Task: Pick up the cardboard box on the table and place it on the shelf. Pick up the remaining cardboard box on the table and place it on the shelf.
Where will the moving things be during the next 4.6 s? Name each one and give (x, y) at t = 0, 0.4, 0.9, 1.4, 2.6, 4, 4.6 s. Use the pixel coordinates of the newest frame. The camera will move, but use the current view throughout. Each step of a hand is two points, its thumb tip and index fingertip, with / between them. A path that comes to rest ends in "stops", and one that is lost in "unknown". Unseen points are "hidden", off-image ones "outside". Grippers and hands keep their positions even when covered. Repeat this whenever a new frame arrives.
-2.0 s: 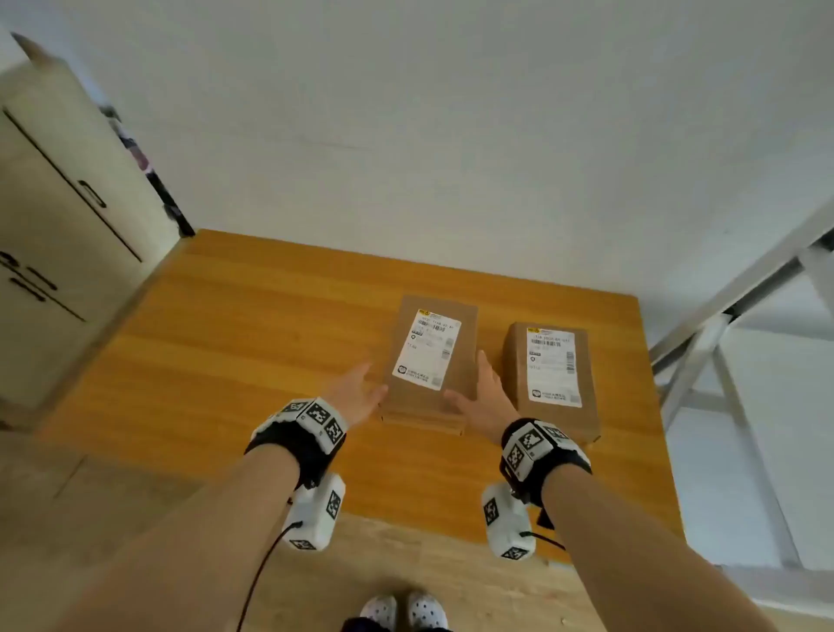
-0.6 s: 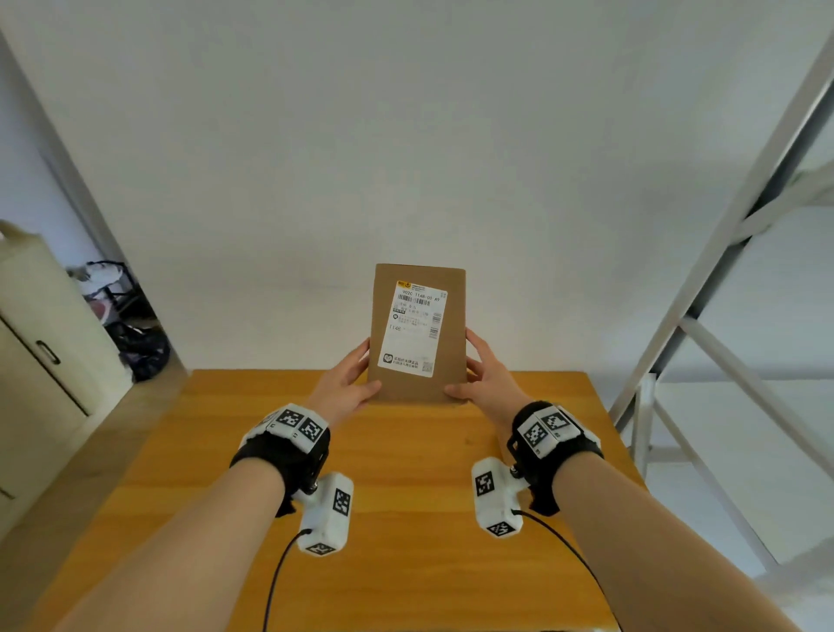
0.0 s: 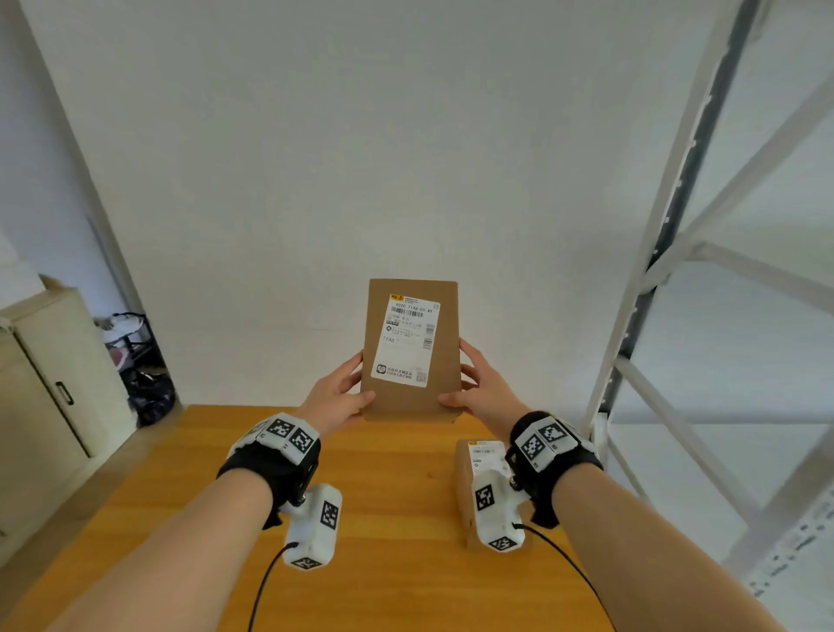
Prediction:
brown cardboard box with white label: (412, 348) (491, 383) (635, 457) outside outside outside outside
left hand: (373, 397)/(364, 349) (489, 461)/(458, 394) (716, 623)/(636, 497) outside outside outside outside
right hand: (437, 401)/(454, 339) (568, 456)/(560, 369) (797, 602)/(743, 459) outside outside outside outside

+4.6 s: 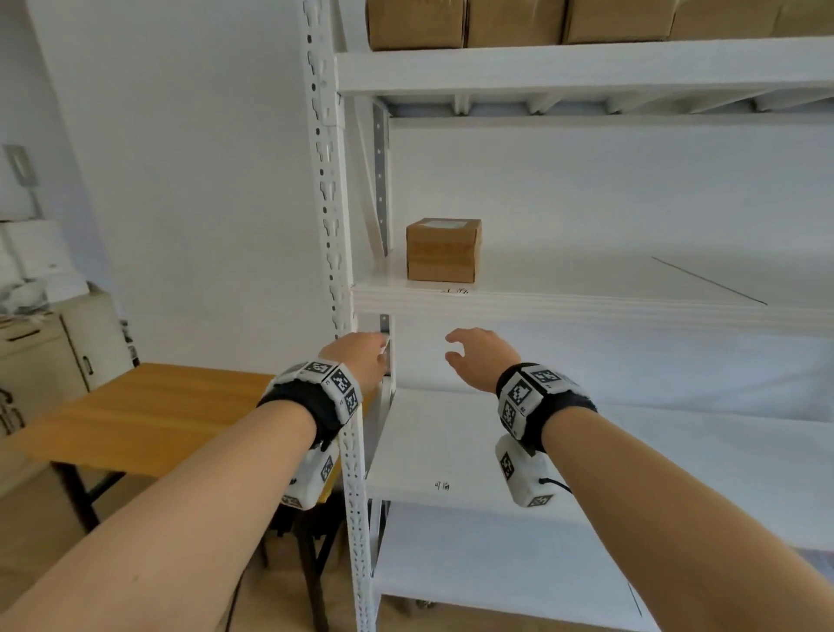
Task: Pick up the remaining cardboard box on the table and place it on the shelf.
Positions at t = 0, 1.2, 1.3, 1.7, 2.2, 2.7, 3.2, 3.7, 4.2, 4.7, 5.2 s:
brown cardboard box with white label: (293, 421) (293, 421) (293, 421) (293, 421) (293, 421) (298, 420) (294, 390) (264, 366) (240, 375) (277, 437) (382, 474)
left hand: (380, 349)/(383, 346) (178, 434)/(189, 430) (186, 431)/(195, 430) (216, 411)/(223, 408) (250, 401)/(253, 398) (263, 411)/(267, 404) (252, 390)/(259, 378) (217, 378)/(221, 359) (178, 398)/(184, 371) (192, 468)/(210, 432) (314, 513)/(328, 470)
right hand: (452, 350)/(447, 336) (254, 431)/(267, 428) (255, 428)/(267, 428) (271, 409)/(276, 411) (273, 404)/(290, 392) (282, 418)/(305, 401) (275, 397)/(299, 379) (249, 387)/(273, 357) (225, 404)/(248, 362) (242, 486)/(279, 432) (365, 530)/(400, 469)

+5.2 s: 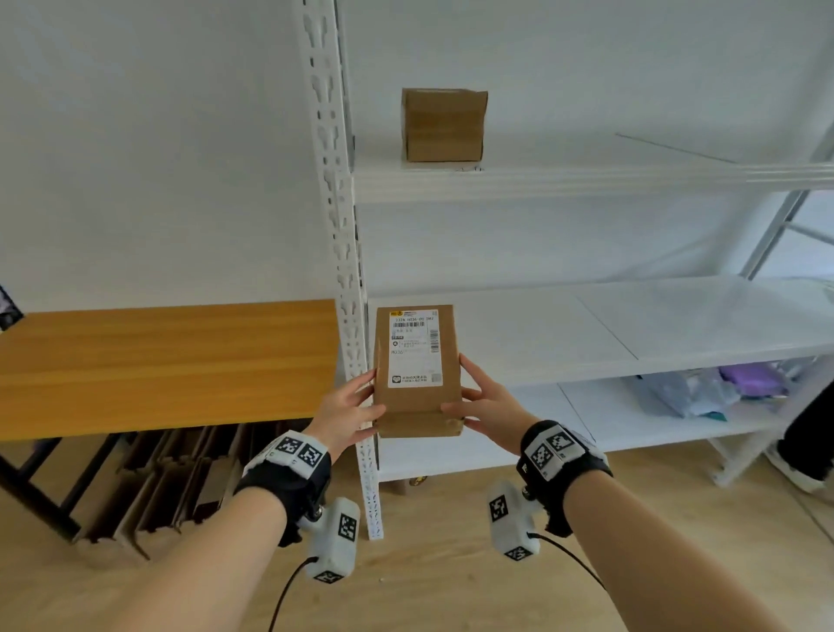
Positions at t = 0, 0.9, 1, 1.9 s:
brown cardboard box with white label: (417, 369) (449, 333) (444, 333) (429, 322)
left hand: (384, 411)/(379, 370) (439, 349)/(428, 330) (434, 346)/(424, 329) (417, 326)/(410, 317)
right hand: (442, 414)/(452, 356) (479, 350)/(476, 321) (472, 347)/(470, 322) (449, 330)/(450, 313)

